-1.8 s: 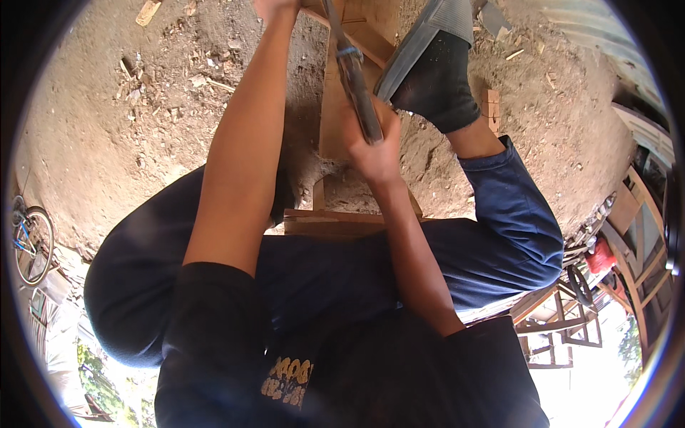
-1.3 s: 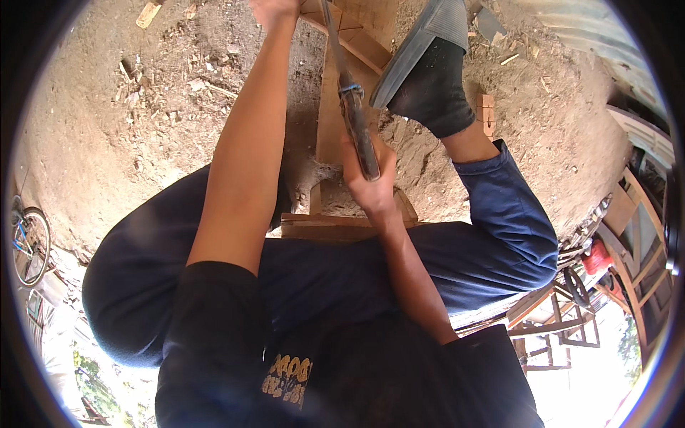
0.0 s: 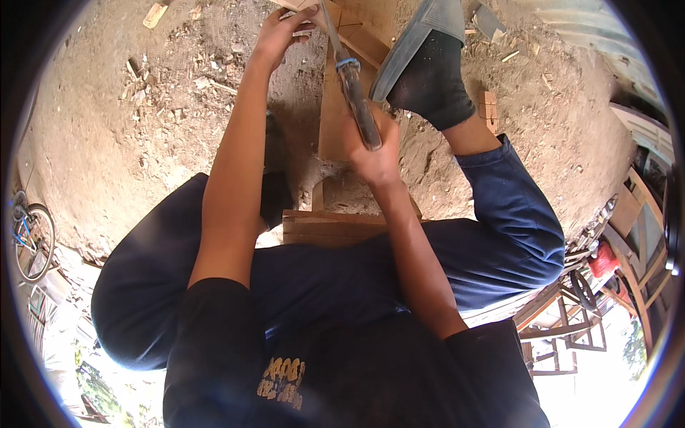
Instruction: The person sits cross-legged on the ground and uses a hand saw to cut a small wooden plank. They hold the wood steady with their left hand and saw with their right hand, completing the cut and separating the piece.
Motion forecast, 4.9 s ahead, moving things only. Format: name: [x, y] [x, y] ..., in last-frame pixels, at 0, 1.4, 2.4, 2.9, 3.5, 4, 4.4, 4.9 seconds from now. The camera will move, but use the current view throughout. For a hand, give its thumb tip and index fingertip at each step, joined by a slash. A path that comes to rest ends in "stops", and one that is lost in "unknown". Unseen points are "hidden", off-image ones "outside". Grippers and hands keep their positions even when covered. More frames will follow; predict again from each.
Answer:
hand saw with dark handle and blue tie: [340, 51] [336, 51] [330, 49] [337, 53] [332, 44] [341, 61] [337, 52] [329, 38]
left hand: [306, 3]/[304, 6] [316, 13]/[315, 13] [313, 16]/[319, 22] [317, 14]/[319, 15] [316, 14]/[317, 16] stops
right hand: [346, 114]/[345, 120] [340, 115]/[340, 123] [337, 117]/[336, 121] [338, 117]/[342, 125] [341, 111]/[339, 120] [343, 118]/[345, 127] [342, 113]/[342, 121] [337, 103]/[340, 111]

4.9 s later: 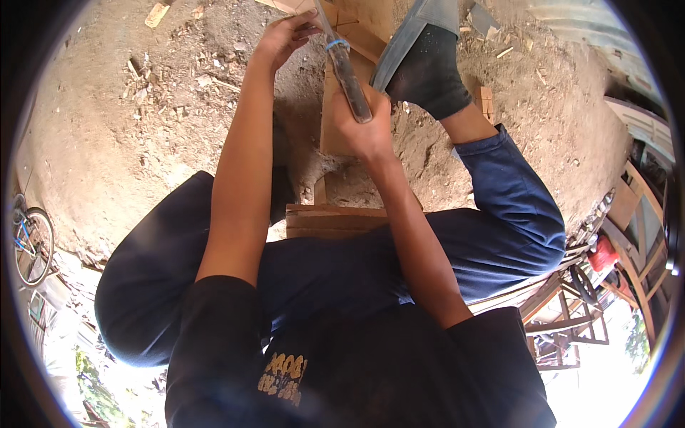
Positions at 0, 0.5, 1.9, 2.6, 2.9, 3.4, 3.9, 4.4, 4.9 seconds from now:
hand saw with dark handle and blue tie: [331, 34] [362, 84] [366, 122] [355, 124] [347, 121] [348, 116] [351, 116] [340, 133] [363, 130]
narrow curved wooden plank: [323, 13] [312, 9] [298, 9] [290, 14] [277, 23] [278, 18] [280, 20] [268, 23] [280, 18]
left hand: [312, 13]/[314, 17] outside/[298, 1] outside/[223, 1] outside/[213, 6] [210, 6]/[199, 39] outside/[193, 13] outside/[212, 10] [246, 9]/[214, 14] [249, 1]/[214, 10]
right hand: [339, 97]/[341, 104] [374, 161]/[376, 167] [384, 204]/[389, 210] [371, 199]/[378, 207] [371, 201]/[378, 206] [376, 197]/[382, 204] [384, 200]/[392, 209] [378, 218]/[386, 220] [389, 207]/[396, 216]

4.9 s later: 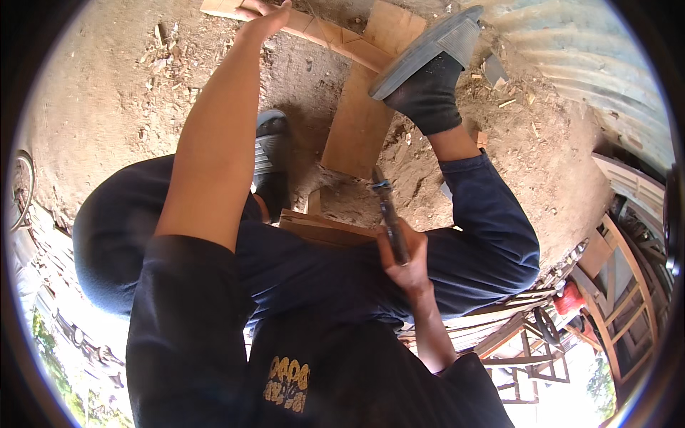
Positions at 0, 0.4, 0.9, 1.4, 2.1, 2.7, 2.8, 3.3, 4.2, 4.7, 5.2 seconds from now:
hand saw with dark handle and blue tie: [370, 153] [362, 141] [376, 136] [356, 101] [356, 97] [349, 87] [353, 102] [344, 75] [345, 84] [356, 98] [346, 74]
left hand: [285, 1]/[248, 1] [284, 3]/[247, 2] outside/[249, 0] outside outside [285, 3]/[252, 4] [288, 3]/[254, 3] [303, 11]/[271, 2] [306, 37]/[286, 16] [310, 31]/[290, 16] [316, 34]/[306, 19]
right hand: [382, 228]/[387, 237] [373, 214]/[374, 212] [388, 207]/[387, 203] [375, 176]/[376, 179] [367, 158]/[367, 165] [360, 148]/[360, 153] [363, 155]/[363, 161] [358, 139]/[359, 146] [357, 147]/[358, 152] [364, 157]/[363, 153] [357, 139]/[357, 141]

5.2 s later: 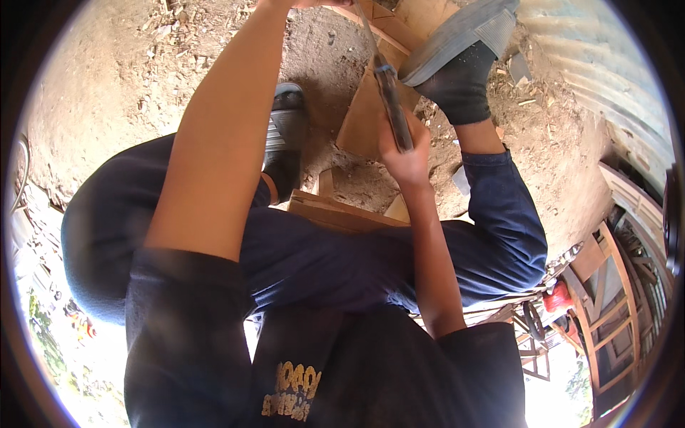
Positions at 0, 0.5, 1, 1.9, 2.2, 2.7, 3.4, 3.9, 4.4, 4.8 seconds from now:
hand saw with dark handle and blue tie: [378, 53] [381, 59] [380, 62] [382, 70] [380, 63] [382, 66] [379, 58] [375, 49] [389, 102] [396, 122]
right hand: [382, 123]/[382, 125] [385, 125]/[388, 127] [387, 130]/[387, 131] [389, 131]/[389, 135] [387, 125]/[387, 129] [388, 127]/[389, 130] [385, 120]/[381, 119] [381, 111]/[382, 114] [396, 172]/[397, 181] [398, 195]/[401, 204]

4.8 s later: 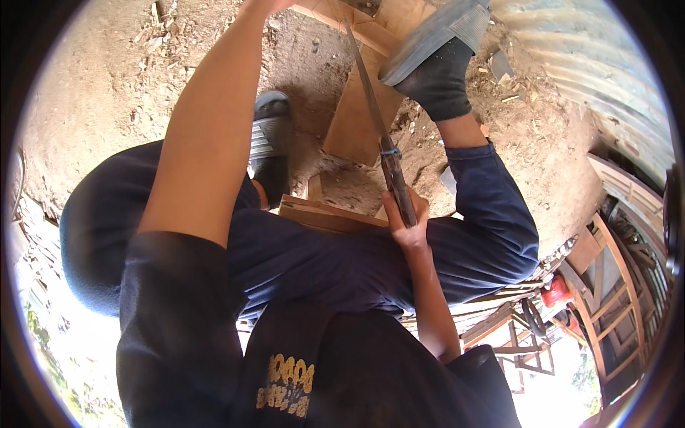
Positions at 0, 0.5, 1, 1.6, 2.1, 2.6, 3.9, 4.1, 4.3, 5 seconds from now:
hand saw with dark handle and blue tie: [380, 124] [382, 128] [392, 135] [397, 139] [408, 125] [392, 117] [394, 136] [366, 110] [379, 116] [386, 132]
narrow curved wooden plank: [322, 9] [317, 5] [310, 5] [303, 6] [300, 7] [304, 7] [300, 9] [281, 9] [301, 9] [306, 8]
right hand: [385, 196]/[388, 205] [395, 209]/[398, 219] [409, 228]/[410, 234] [419, 219]/[419, 223] [430, 212]/[431, 219] [408, 209]/[411, 210] [407, 210]/[410, 219] [392, 192]/[394, 195] [395, 196]/[397, 197] [401, 208]/[402, 211]

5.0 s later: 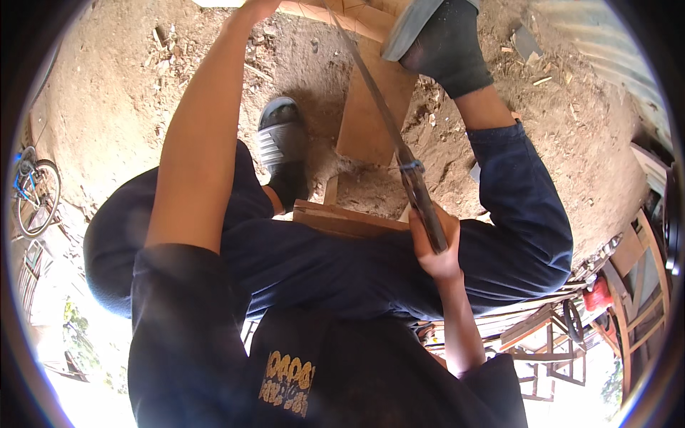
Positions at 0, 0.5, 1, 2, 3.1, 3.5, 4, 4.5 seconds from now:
hand saw with dark handle and blue tie: [392, 131] [394, 128] [403, 144] [396, 146] [392, 138] [388, 126] [385, 135] [386, 135]
narrow curved wooden plank: [306, 6] [302, 7] [297, 7] hidden [292, 4] stops
right hand: [411, 214]/[412, 216] [414, 214]/[416, 223] [418, 227]/[421, 235] [412, 233]/[417, 241] [409, 228]/[412, 231] [405, 219]/[407, 219] [403, 224]/[402, 224] [405, 227]/[407, 232]

